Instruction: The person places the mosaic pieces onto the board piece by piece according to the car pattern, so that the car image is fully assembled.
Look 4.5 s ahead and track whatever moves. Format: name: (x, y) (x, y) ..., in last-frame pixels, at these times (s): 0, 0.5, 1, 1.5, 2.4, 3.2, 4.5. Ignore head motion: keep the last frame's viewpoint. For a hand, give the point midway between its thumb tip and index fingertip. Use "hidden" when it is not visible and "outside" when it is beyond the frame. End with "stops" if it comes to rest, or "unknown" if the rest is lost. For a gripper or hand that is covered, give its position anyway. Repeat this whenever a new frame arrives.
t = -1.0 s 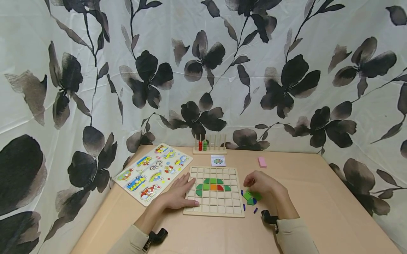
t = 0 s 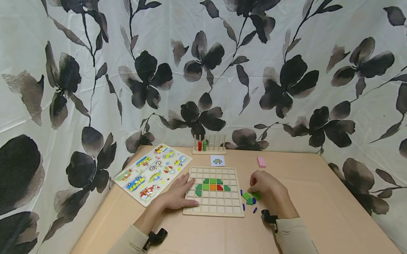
light green square tile: (250, 190) (249, 188) (235, 180) (220, 184) (208, 191) (204, 194) (204, 194)
right hand: (249, 191) (247, 190) (233, 179) (218, 187) (205, 195) (202, 197) (241, 193)

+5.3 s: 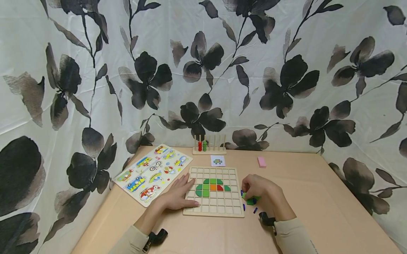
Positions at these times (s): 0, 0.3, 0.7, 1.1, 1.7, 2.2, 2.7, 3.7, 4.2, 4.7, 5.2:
light green square tile: (245, 195) (243, 187) (233, 182) (219, 187) (213, 192) stops
right hand: (244, 197) (241, 188) (231, 181) (216, 189) (211, 196) (211, 196) (211, 196) (242, 183) (254, 192) (256, 199) (256, 197)

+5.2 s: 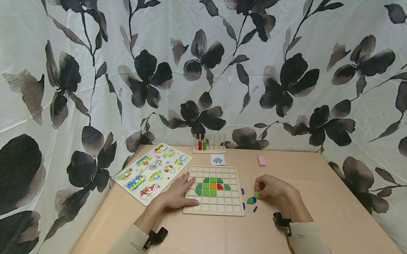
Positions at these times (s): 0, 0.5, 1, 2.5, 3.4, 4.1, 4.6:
light green square tile: (257, 194) (253, 186) (246, 181) (220, 192) stops
right hand: (256, 196) (251, 185) (245, 183) (219, 196) (237, 190) (249, 202) (248, 197)

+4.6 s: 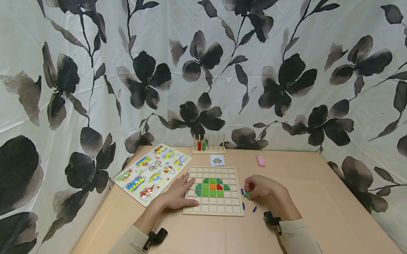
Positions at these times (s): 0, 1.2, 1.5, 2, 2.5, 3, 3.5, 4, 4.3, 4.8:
dark green quarter-circle tile: (247, 195) (241, 184) (239, 185) (227, 190) stops
right hand: (247, 197) (240, 183) (236, 181) (227, 189) (226, 193) (225, 196) (230, 187) (244, 193) stops

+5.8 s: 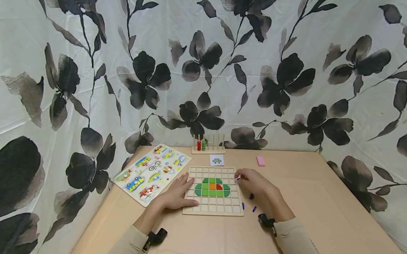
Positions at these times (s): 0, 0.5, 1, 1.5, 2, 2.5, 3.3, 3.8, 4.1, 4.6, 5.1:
blue semicircle tile: (238, 178) (215, 179) (206, 194) (204, 200) stops
right hand: (236, 182) (213, 181) (204, 198) (203, 203) (204, 204) (203, 203) (238, 186) (250, 197) (251, 198) (248, 197) (246, 195)

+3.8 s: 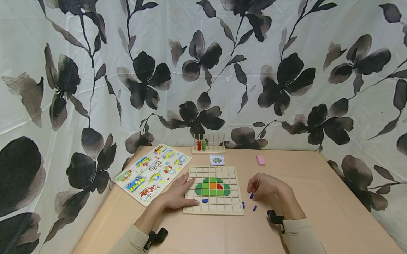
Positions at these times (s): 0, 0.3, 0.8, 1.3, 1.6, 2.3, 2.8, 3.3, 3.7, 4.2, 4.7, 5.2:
blue semicircle tile: (252, 195) (251, 195) (248, 193) (246, 192) (240, 182) (215, 187) (206, 192) (205, 197) stops
right hand: (251, 197) (252, 198) (248, 197) (247, 195) (238, 186) (213, 189) (203, 194) (202, 198) (203, 200) (203, 199) (212, 193) (242, 198)

